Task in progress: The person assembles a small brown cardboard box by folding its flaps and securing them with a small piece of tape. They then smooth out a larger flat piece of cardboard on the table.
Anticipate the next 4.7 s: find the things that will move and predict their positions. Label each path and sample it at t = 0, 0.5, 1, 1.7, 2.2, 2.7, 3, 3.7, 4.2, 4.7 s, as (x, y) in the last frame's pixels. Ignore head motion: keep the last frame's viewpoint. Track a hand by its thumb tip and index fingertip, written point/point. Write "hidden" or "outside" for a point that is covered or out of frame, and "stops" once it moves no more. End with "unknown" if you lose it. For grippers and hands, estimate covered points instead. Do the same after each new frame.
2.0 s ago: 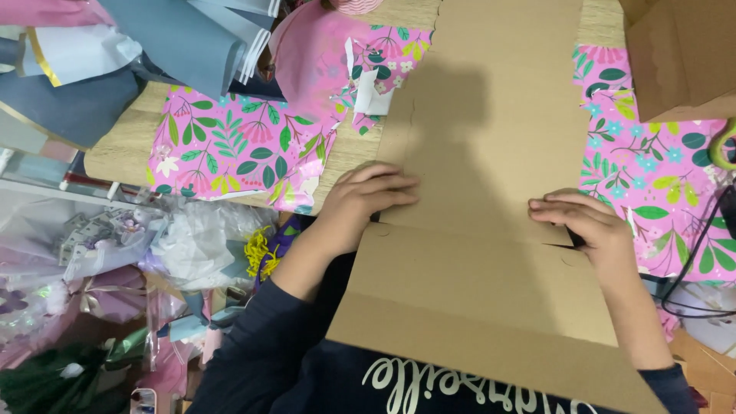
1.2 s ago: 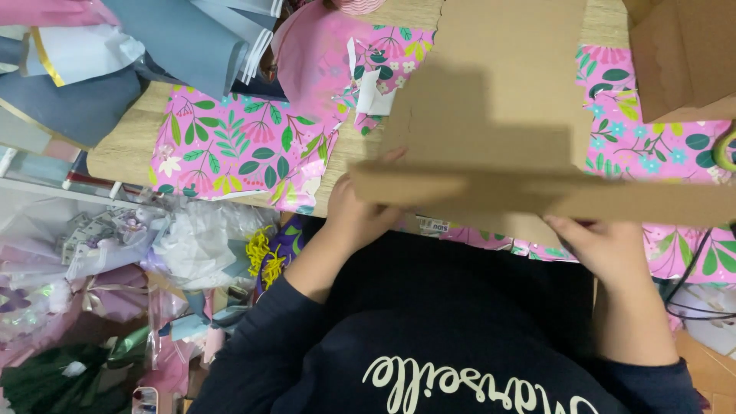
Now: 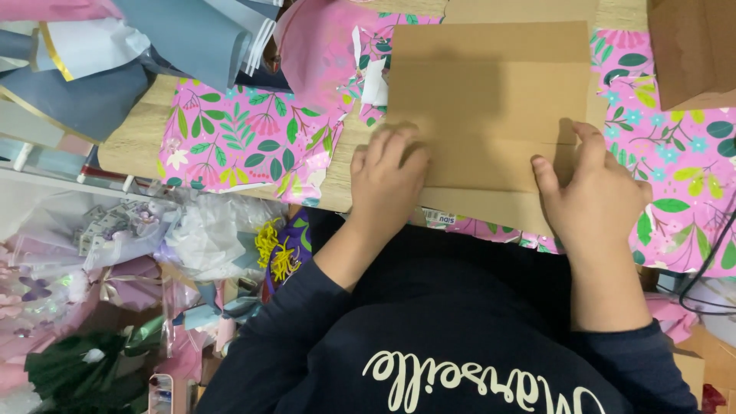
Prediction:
scalloped brown cardboard box blank: (489, 109) (488, 110) (492, 112) (496, 113) (498, 114) (492, 108) (493, 107) (487, 108) (478, 105) (477, 99)
left hand: (411, 155)/(422, 161) (456, 206)/(440, 159) (465, 224)/(454, 165) (470, 230)/(455, 166) (473, 228)/(458, 165) (477, 231)/(484, 174) (480, 229)/(492, 174) (448, 235)/(434, 170) (477, 244)/(467, 167) (448, 232)/(445, 162)
right hand: (540, 162)/(579, 131) (484, 188)/(509, 137) (427, 234)/(457, 160) (468, 247)/(505, 163) (446, 270)/(468, 178) (489, 261)/(540, 169) (467, 261)/(496, 176) (503, 267)/(541, 176) (466, 276)/(499, 173) (483, 269)/(496, 177)

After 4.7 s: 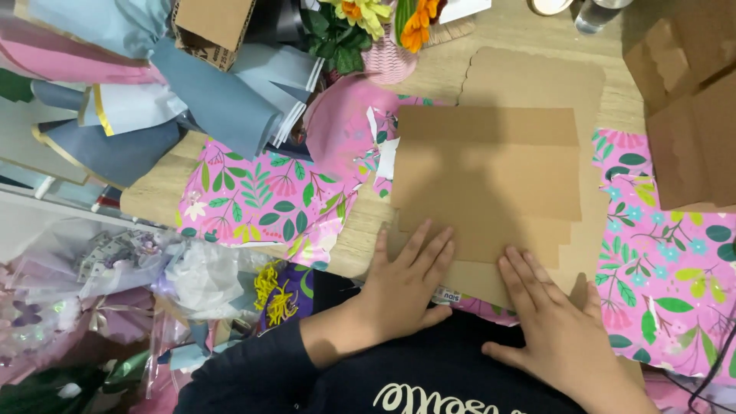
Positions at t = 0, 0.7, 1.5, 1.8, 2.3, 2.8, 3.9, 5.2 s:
scalloped brown cardboard box blank: (485, 184) (521, 176) (499, 189) (503, 186) (513, 142) (513, 154) (506, 192) (502, 194)
left hand: (452, 309)/(453, 242) (417, 306)/(406, 235) (448, 241)/(453, 237) (452, 234)/(459, 242) (394, 185)/(409, 179) (481, 237)/(465, 229) (426, 247)/(429, 214) (423, 290)/(437, 268)
right hand: (485, 349)/(501, 259) (531, 320)/(582, 253) (554, 305)/(541, 277) (590, 303)/(614, 259) (482, 295)/(514, 248) (476, 284)/(514, 260) (562, 289)/(596, 296) (522, 312)/(538, 302)

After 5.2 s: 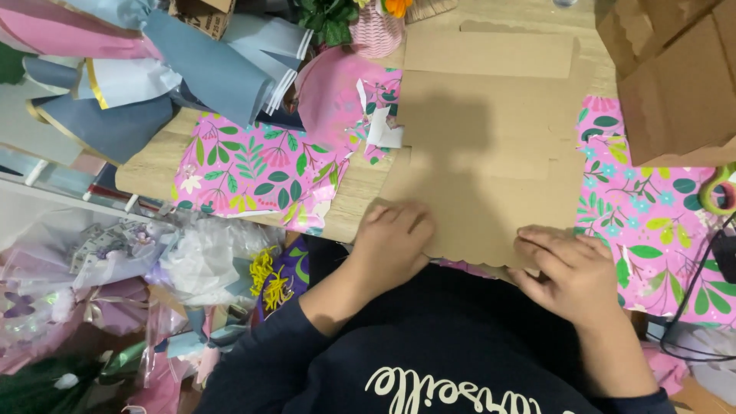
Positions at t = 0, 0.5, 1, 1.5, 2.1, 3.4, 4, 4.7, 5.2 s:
scalloped brown cardboard box blank: (489, 149) (489, 143) (493, 136) (496, 129) (496, 130) (496, 134) (501, 126) (501, 133) (501, 136)
left hand: (416, 247)/(429, 223) (453, 244)/(443, 248) (459, 218)/(459, 213) (459, 211)/(462, 200) (481, 246)/(465, 179) (469, 264)/(448, 187) (478, 285)/(463, 182) (487, 269)/(465, 180) (448, 217)/(448, 218)
right hand: (510, 261)/(524, 250) (513, 249)/(514, 239) (509, 229)/(509, 224) (491, 237)/(496, 187) (470, 246)/(468, 190) (515, 217)/(537, 179) (442, 238)/(466, 185) (493, 225)/(530, 167) (521, 234)/(541, 189)

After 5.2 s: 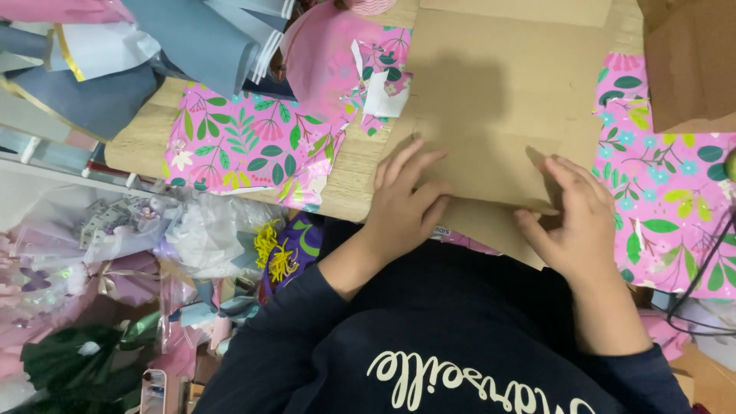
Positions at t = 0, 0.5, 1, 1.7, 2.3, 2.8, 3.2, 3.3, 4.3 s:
scalloped brown cardboard box blank: (504, 103) (486, 127) (452, 138) (444, 147) (470, 118) (450, 133) (427, 119) (423, 117) (414, 112)
left hand: (445, 194)/(444, 195) (371, 197)/(373, 200) (312, 176)/(325, 188) (332, 179)/(277, 131) (322, 130)/(331, 117) (306, 145)/(316, 132) (280, 147)/(281, 142) (273, 144)/(271, 138) (297, 154)/(306, 120)
right hand: (522, 211)/(546, 163) (534, 198)/(549, 182) (553, 183)/(551, 160) (543, 181)/(565, 153) (581, 196)/(611, 165) (591, 186)/(628, 154) (579, 135)/(600, 104) (554, 156)/(583, 117) (564, 115)/(546, 117)

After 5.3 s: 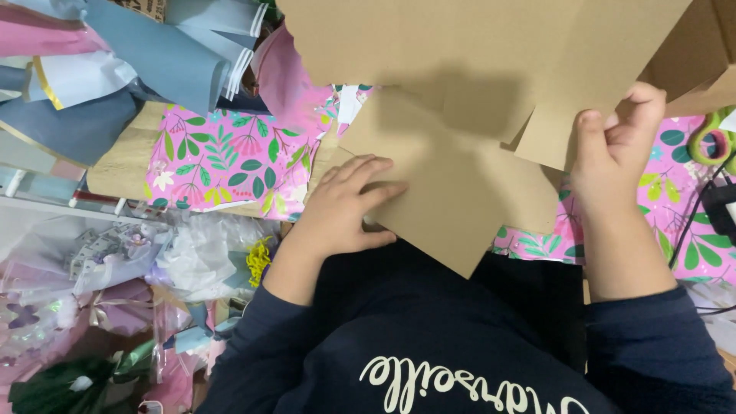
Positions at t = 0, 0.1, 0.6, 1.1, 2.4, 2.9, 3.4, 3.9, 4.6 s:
scalloped brown cardboard box blank: (483, 58) (486, 56) (470, 71) (469, 95) (456, 111) (436, 130) (437, 127) (433, 131) (430, 130)
flat brown cardboard sheet: (460, 190) (464, 190) (483, 198) (484, 39) stops
left hand: (394, 239)/(403, 187) (407, 238)/(415, 190) (454, 203)/(434, 171) (435, 214)/(437, 184) (427, 195)/(428, 163) (420, 192)/(425, 195) (404, 188)/(419, 181) (414, 210)/(417, 207) (422, 199)/(425, 200)
right hand: (591, 115)/(618, 98) (594, 115)/(623, 101) (581, 140)/(601, 121) (570, 149)/(581, 129) (560, 168)/(560, 139) (543, 177)/(563, 138) (488, 240)/(505, 189) (542, 186)/(549, 168) (525, 154)/(549, 143)

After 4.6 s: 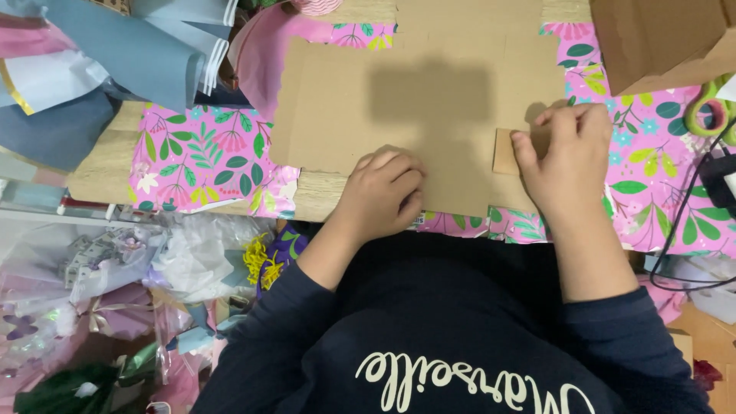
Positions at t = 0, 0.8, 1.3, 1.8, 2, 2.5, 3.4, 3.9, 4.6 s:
scalloped brown cardboard box blank: (420, 115) (422, 123) (423, 122) (419, 129) (416, 131) (419, 129) (415, 138) (422, 150) (418, 122)
left hand: (415, 187)/(418, 188) (439, 217)/(437, 177) (453, 223)/(443, 174) (507, 227)/(506, 169) (513, 223)/(500, 167) (502, 220)/(500, 166) (504, 225)/(500, 172) (425, 239)/(429, 189) (427, 172)/(418, 171)
right hand: (519, 135)/(544, 122) (467, 225)/(494, 160) (463, 248)/(505, 158) (496, 248)/(510, 170) (490, 252)/(505, 173) (500, 237)/(527, 170) (509, 225)/(538, 169) (490, 229)/(505, 179) (482, 156)/(499, 121)

